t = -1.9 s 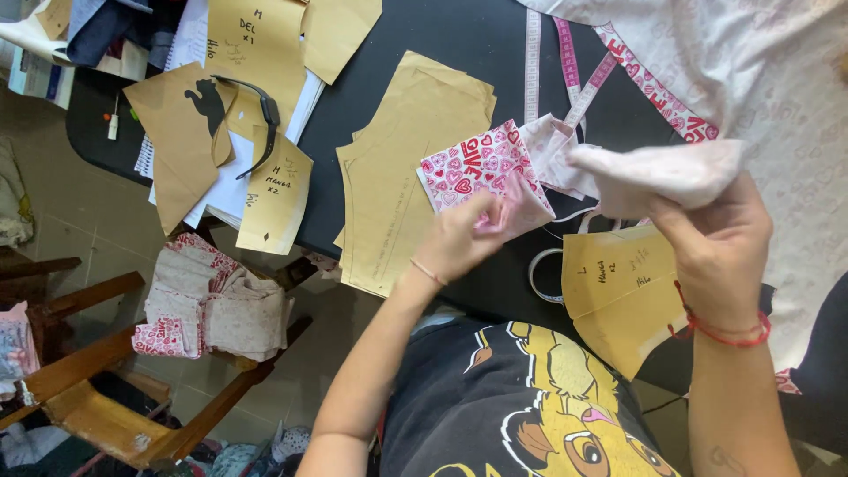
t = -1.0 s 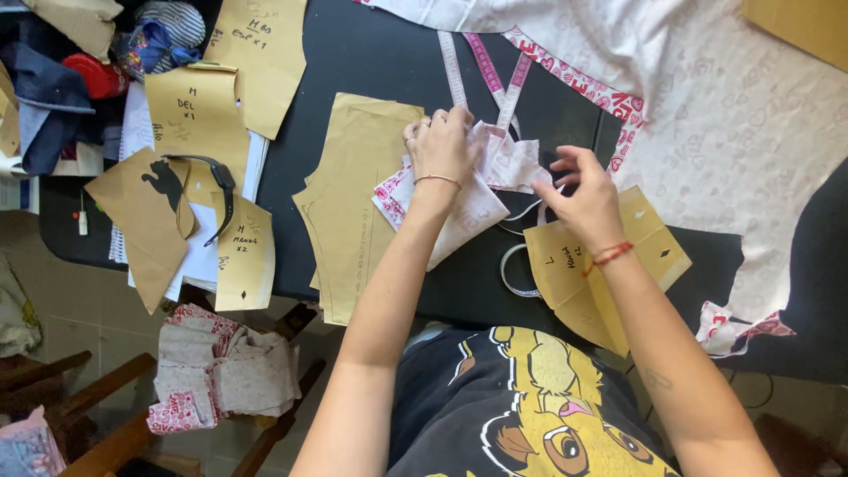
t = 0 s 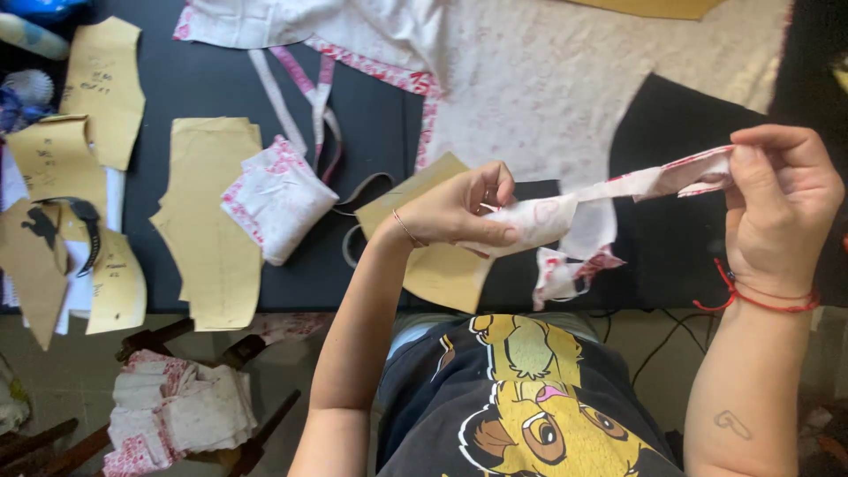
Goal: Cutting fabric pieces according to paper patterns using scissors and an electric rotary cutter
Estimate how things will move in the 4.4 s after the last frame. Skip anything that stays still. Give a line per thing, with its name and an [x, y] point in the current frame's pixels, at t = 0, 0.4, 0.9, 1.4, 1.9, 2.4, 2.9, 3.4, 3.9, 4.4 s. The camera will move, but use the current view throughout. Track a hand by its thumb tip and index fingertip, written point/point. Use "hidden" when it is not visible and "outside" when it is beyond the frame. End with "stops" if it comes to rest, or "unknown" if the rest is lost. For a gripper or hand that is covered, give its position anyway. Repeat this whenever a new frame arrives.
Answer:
irregular fabric scrap with long tail: [583, 201] [753, 233] [700, 219] [681, 218] [701, 221] [696, 217] [694, 212] stops
orange-handled scissors: hidden hidden outside outside outside [776, 317] [713, 297] [711, 275] [703, 281] [687, 267]
left hand: [517, 237]/[503, 206] [689, 203]/[727, 206] [606, 250]/[612, 237] [607, 258]/[600, 257] [629, 259]/[622, 259] [616, 264]/[604, 246] [647, 265]/[620, 255] [649, 252]/[615, 230] stops
right hand: [738, 149]/[745, 143] outside outside outside outside [773, 351]/[778, 339] [735, 320]/[692, 319] [730, 292]/[687, 293] [705, 309]/[688, 297] [691, 291]/[674, 283]

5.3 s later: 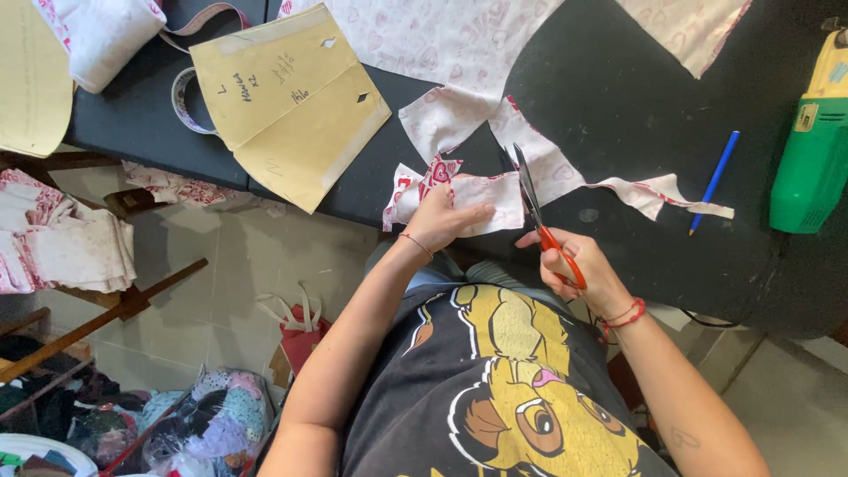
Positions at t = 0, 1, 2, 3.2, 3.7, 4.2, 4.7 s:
small rectangular fabric piece: [486, 201] [505, 180] [499, 152] [505, 159] [517, 167] [521, 180] [513, 181]
orange-handled scissors: [541, 228] [596, 221] [532, 235] [537, 231] [543, 224] [549, 216] [561, 213]
left hand: [495, 209]/[487, 186] [500, 175]/[493, 158] [510, 176]/[490, 125] [526, 191]/[515, 141] [538, 202]/[531, 150] [539, 214]/[540, 163] [532, 196]/[538, 155]
right hand: [539, 246]/[523, 243] [571, 257]/[562, 225] [506, 287]/[513, 230] [512, 275]/[518, 235] [515, 265]/[524, 227] [523, 254]/[533, 225] [535, 251]/[534, 218]

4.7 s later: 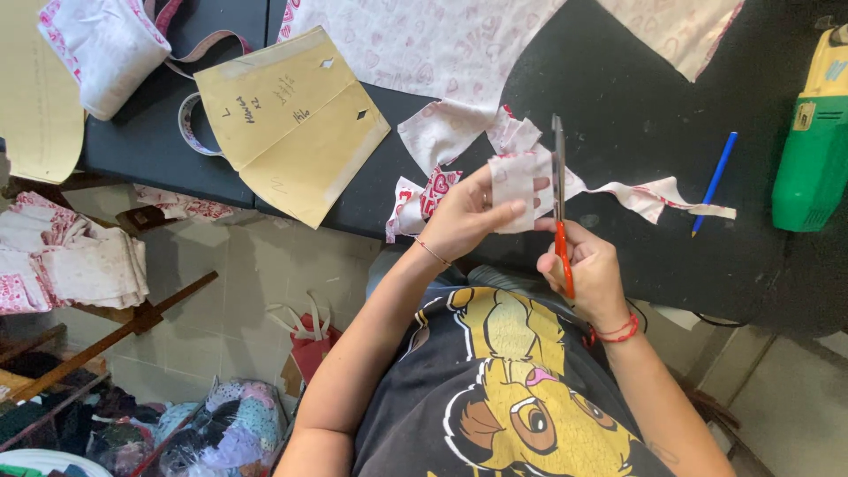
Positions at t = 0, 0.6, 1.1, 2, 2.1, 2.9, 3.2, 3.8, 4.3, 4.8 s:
small rectangular fabric piece: [511, 192] [484, 157] [484, 158] [507, 175] [508, 175] [520, 181] [523, 180] [527, 188] [533, 198] [526, 203]
orange-handled scissors: [560, 221] [556, 279] [559, 279] [553, 265] [552, 260] [555, 254] [554, 249] [554, 238] [559, 232] [553, 231]
left hand: [530, 206]/[535, 166] [492, 176]/[490, 120] [496, 177]/[491, 120] [528, 204]/[529, 148] [532, 201]/[531, 152] [546, 206]/[544, 162] [548, 204]/[546, 165] [551, 210]/[557, 169] [549, 222]/[557, 196] [537, 227]/[544, 205]
right hand: [536, 259]/[535, 227] [569, 332]/[532, 289] [573, 330]/[537, 289] [536, 318]/[532, 257] [532, 315]/[530, 255] [528, 304]/[533, 248] [522, 296]/[532, 251] [522, 279]/[532, 240] [532, 275]/[543, 226] [528, 273]/[540, 230]

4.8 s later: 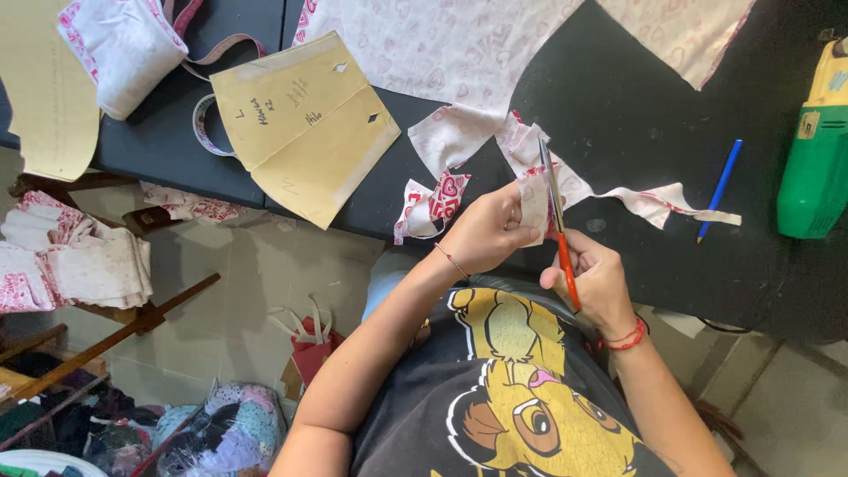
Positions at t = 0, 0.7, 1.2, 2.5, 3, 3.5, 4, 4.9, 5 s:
folded heart-print fabric bundle: [122, 50] [122, 50] [122, 50] outside outside outside [11, 275] hidden hidden
small rectangular fabric piece: [534, 205] [279, 132] [70, 79] hidden hidden hidden hidden hidden hidden
orange-handled scissors: [560, 233] [563, 182] [530, 184] stops
left hand: [545, 229]/[552, 207] [269, 126]/[266, 142] [64, 73]/[71, 70] outside outside outside [73, 263]/[69, 266] [227, 322]/[245, 308] [261, 323]/[276, 311]
right hand: [535, 274]/[547, 233] [564, 223]/[587, 184] [321, 103]/[332, 56] [120, 59]/[120, 7] outside outside outside [190, 391]/[194, 368] [250, 384]/[253, 362]

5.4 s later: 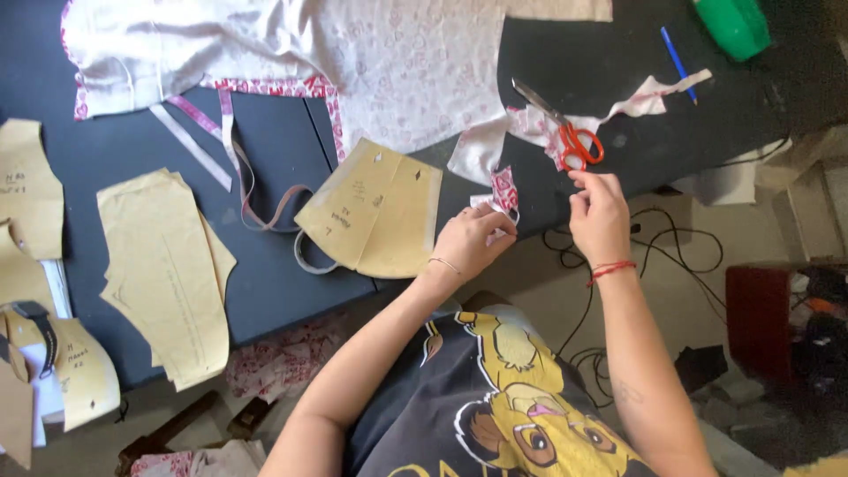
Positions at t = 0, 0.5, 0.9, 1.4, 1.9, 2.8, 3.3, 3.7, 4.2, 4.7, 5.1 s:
irregular fabric scrap with long tail: [546, 130] [569, 130] [543, 154] [464, 212] [481, 224] [480, 236] [478, 231] [452, 292] [224, 395] hidden hidden
orange-handled scissors: [566, 130] [588, 116] [701, 83] [595, 137] [598, 141] [577, 163] [551, 162] [535, 152] [593, 134] [606, 129] [618, 125]
left hand: [512, 238]/[509, 231] [558, 136]/[548, 116] [538, 157]/[537, 168] [523, 194]/[507, 198] [541, 201]/[525, 204] [533, 205]/[523, 207] [531, 210]/[525, 210] [421, 306]/[418, 309] [230, 388]/[220, 398] [257, 385]/[240, 391] [300, 247]/[284, 250]
right hand: [572, 197]/[570, 174] [597, 147]/[592, 123] [693, 115]/[689, 110] [610, 156]/[612, 148] [626, 160]/[615, 151] [609, 173]/[593, 179] [579, 171]/[555, 174] [563, 175]/[540, 169] [577, 151]/[578, 131] unknown

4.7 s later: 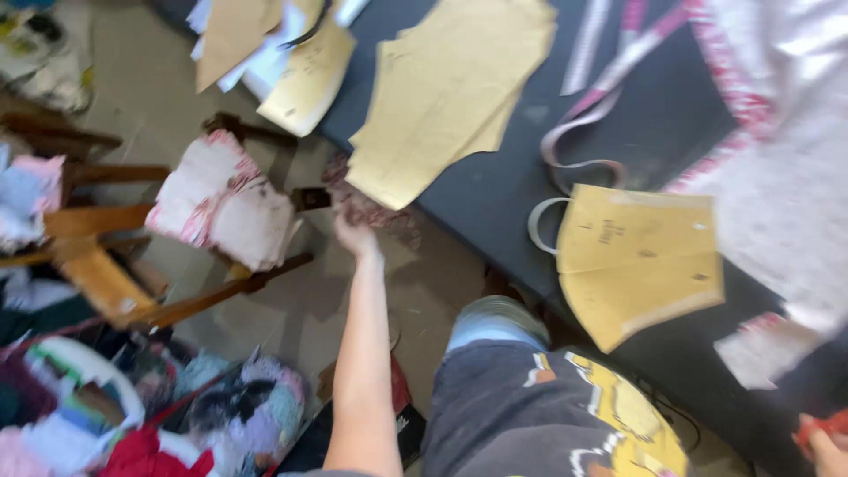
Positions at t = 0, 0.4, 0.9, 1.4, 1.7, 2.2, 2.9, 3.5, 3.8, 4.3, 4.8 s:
yellow paper sleeve pattern marked L: [636, 262] [636, 262] [661, 263] [810, 358] [722, 464] outside hidden hidden hidden hidden hidden
large heart-print fabric sheet: [795, 146] [795, 146] [795, 146] [795, 146] [795, 146] [795, 146] [795, 146] [795, 146] [792, 113] [777, 116] [778, 116]
left hand: [361, 218]/[348, 208] [581, 239]/[570, 226] [613, 267]/[577, 216] [830, 421]/outside outside outside outside [643, 172]/[646, 172] outside outside outside

